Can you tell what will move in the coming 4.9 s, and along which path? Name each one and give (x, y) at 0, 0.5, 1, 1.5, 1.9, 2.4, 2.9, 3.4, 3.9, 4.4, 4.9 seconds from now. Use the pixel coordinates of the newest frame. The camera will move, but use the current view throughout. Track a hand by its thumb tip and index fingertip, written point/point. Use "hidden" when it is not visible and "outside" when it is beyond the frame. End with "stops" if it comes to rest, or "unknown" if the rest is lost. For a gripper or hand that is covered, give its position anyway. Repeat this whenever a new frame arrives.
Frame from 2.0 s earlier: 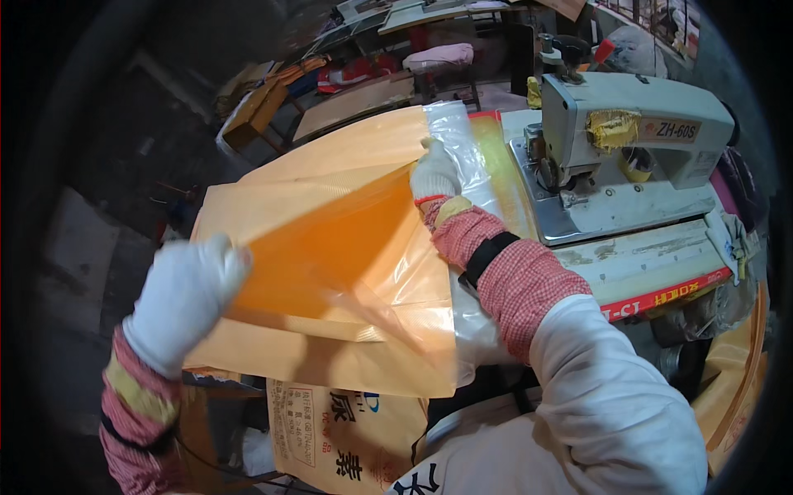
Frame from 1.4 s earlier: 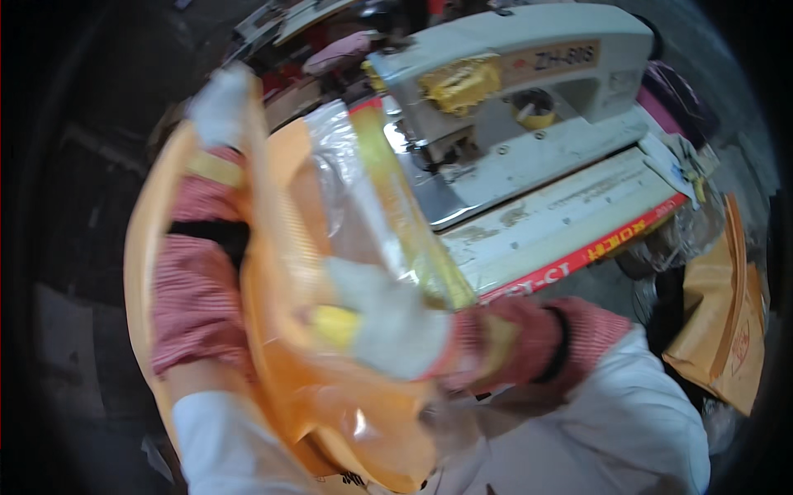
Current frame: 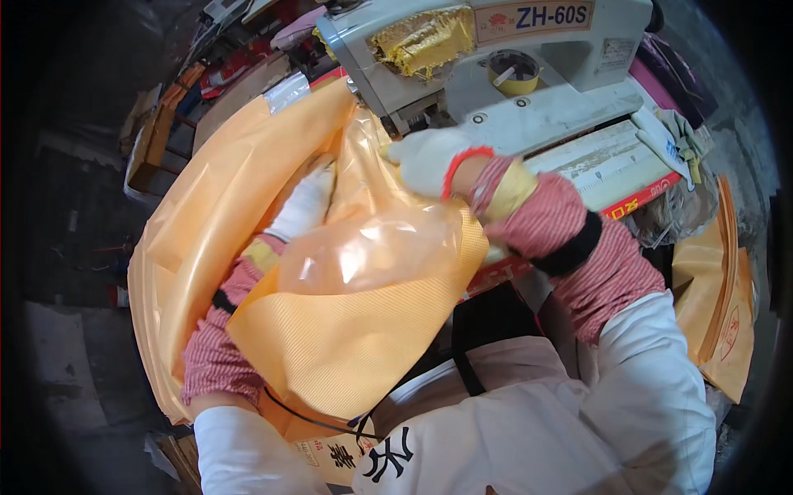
orange woven sack with plastic liner: (316, 260) (312, 232) (303, 260) (361, 330) (382, 344) (353, 302) (307, 277) (291, 324) (305, 280) (313, 254) (369, 302)
left hand: (327, 168)/(324, 158) (462, 345)/(449, 276) (425, 404)/(359, 383) outside (465, 478)/(453, 471) (474, 479)/(455, 473) outside/(293, 480) (433, 352)/(387, 316) outside/(331, 469) (490, 441)/(474, 426) (478, 194)/(458, 187)
right hand: (408, 162)/(410, 156) (404, 180)/(406, 171) (397, 178)/(404, 167) (414, 269)/(409, 259) (424, 315)/(402, 293) (401, 214)/(399, 207) (390, 239)/(387, 228) (385, 221)/(389, 216) (379, 226)/(380, 220) (351, 188)/(350, 186) (410, 201)/(396, 183)

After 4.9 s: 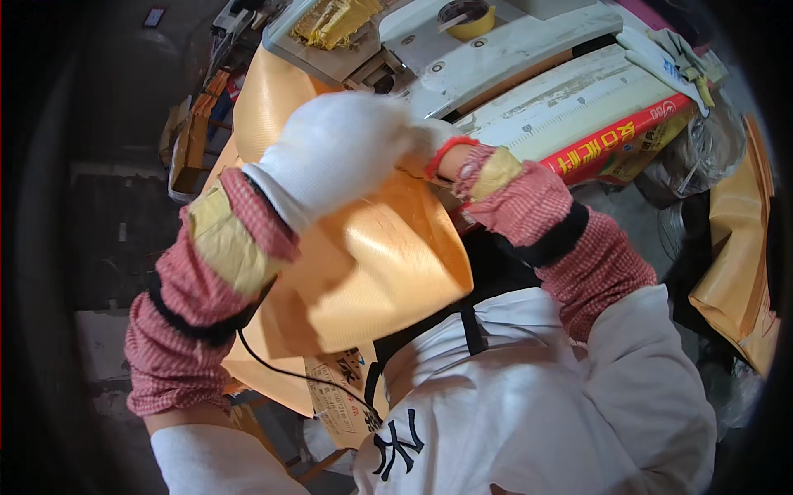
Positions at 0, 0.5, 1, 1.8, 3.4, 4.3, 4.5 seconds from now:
orange woven sack with plastic liner: (341, 247) (271, 251) (269, 255) (235, 216) (181, 398) (196, 435) (282, 412)
left hand: (410, 134)/(396, 133) (394, 215)/(378, 197) (404, 235)/(397, 235) (371, 186)/(363, 172) (241, 486)/(228, 468) outside (374, 492)/(374, 484)
right hand: (378, 157)/(368, 144) (404, 218)/(414, 198) (398, 189)/(406, 209) (383, 162)/(378, 173) (186, 132)/(189, 101) (196, 217)/(187, 216) (261, 322)/(255, 327)

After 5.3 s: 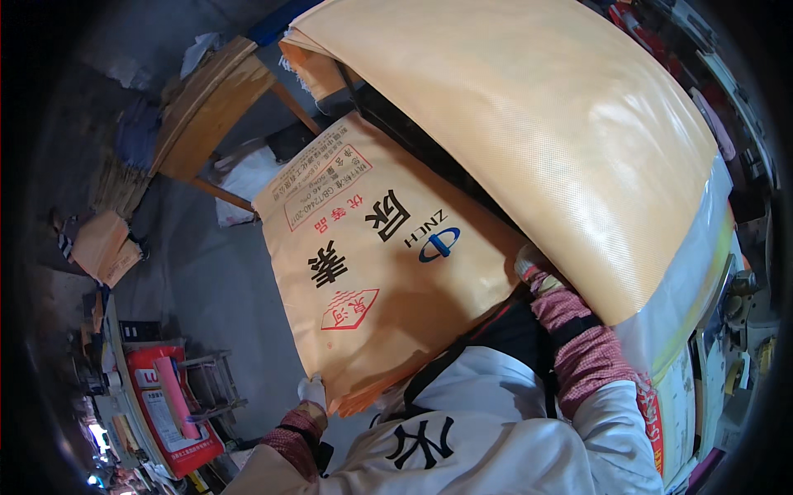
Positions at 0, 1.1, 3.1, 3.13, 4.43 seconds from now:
orange woven sack with plastic liner: (378, 260) (535, 305) stops
orange woven sack with plastic liner: (533, 124) (533, 124) (572, 124) (575, 125) (497, 49)
left hand: (319, 374)/(319, 379) (685, 212)/(687, 199) unknown
right hand: (513, 255)/(521, 243) (609, 336)/(615, 312) (613, 335)/(611, 323) (612, 334)/(610, 321) (718, 148)/(716, 139)

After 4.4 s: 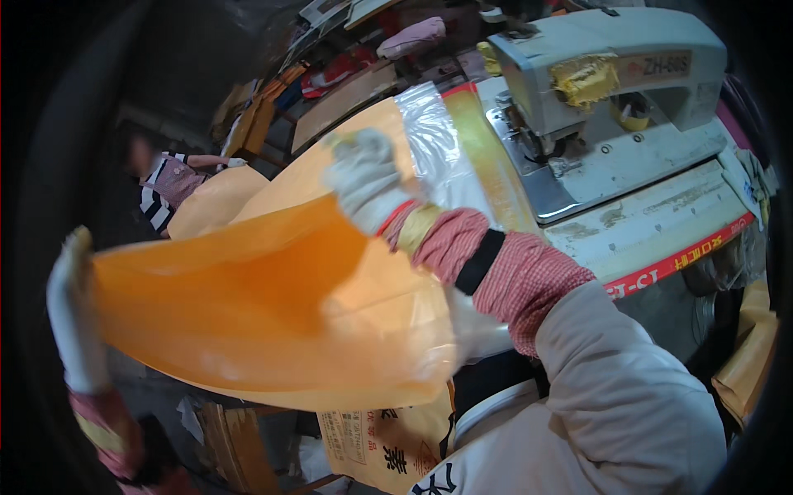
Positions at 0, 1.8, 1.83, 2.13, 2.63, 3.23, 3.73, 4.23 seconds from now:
orange woven sack with plastic liner: (279, 303) (439, 281) (441, 283) (462, 314) (452, 267) (472, 285) (483, 279) (434, 244)
left hand: (76, 247)/(90, 252) (448, 197)/(454, 186) (442, 205)/(447, 195) (613, 215)/(615, 197) (603, 402)/(608, 413) (549, 481)/(529, 472) outside/(557, 491) (474, 451)/(460, 435)
right hand: (338, 179)/(333, 175) (544, 196)/(535, 176) (546, 196)/(533, 175) (551, 189)/(537, 178) (528, 194)/(498, 174) (527, 198)/(516, 183) (498, 217)/(497, 211) (492, 234)/(492, 228)

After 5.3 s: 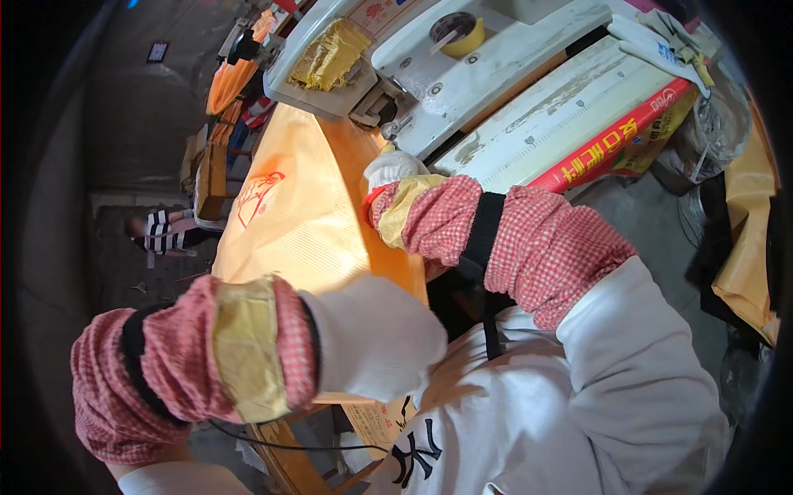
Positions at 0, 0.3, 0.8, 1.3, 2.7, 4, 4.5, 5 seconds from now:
orange woven sack with plastic liner: (310, 223) (306, 219) (326, 236) (290, 237) (271, 315) (249, 470) (410, 411) (417, 409)
left hand: (414, 374)/(396, 353) (468, 372)/(475, 354) (452, 379)/(458, 369) (359, 177)/(359, 174) (267, 436)/(285, 413) outside (486, 475)/(486, 467) (475, 473)/(479, 466)
right hand: (356, 255)/(344, 254) (373, 230)/(365, 219) (421, 199)/(426, 198) (366, 149)/(358, 159) (364, 381)/(359, 371) (130, 332)/(119, 328) (382, 313)/(382, 309) (398, 339)/(407, 337)

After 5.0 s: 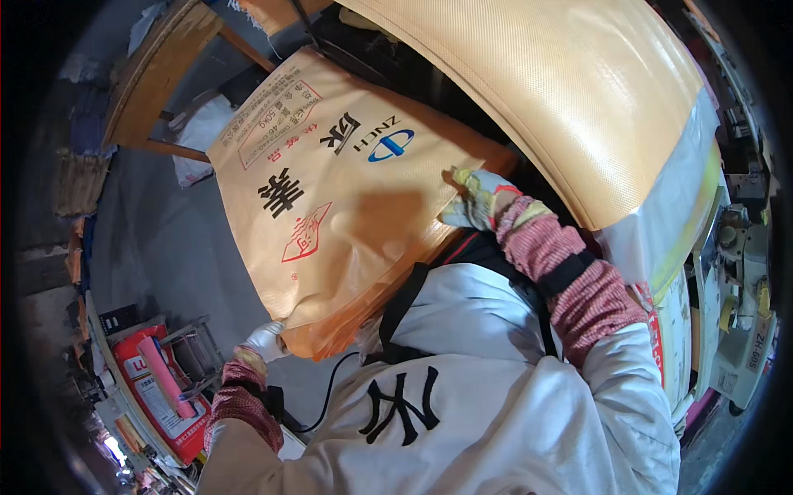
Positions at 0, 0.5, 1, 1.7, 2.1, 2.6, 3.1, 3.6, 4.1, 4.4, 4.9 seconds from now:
orange woven sack with plastic liner: (341, 204) (338, 201) (343, 187) (408, 197) stops
orange woven sack with plastic liner: (558, 87) (558, 87) (558, 87) outside (595, 1) outside (649, 15) hidden (692, 200) (678, 233) (667, 220)
left hand: (288, 319)/(297, 315) (283, 318)/(292, 319) (301, 311)/(297, 319) (678, 118)/(678, 110) (675, 39)/(675, 41) unknown
right hand: (459, 167)/(457, 174) (459, 154)/(443, 152) (463, 196)/(455, 183) (594, 249)/(610, 217) (712, 128)/(718, 138) (687, 72)/(686, 78) (623, 47)/(624, 47) (698, 67)/(694, 65) (655, 321)/(645, 308) (628, 374)/(630, 358) (627, 359)/(638, 340)

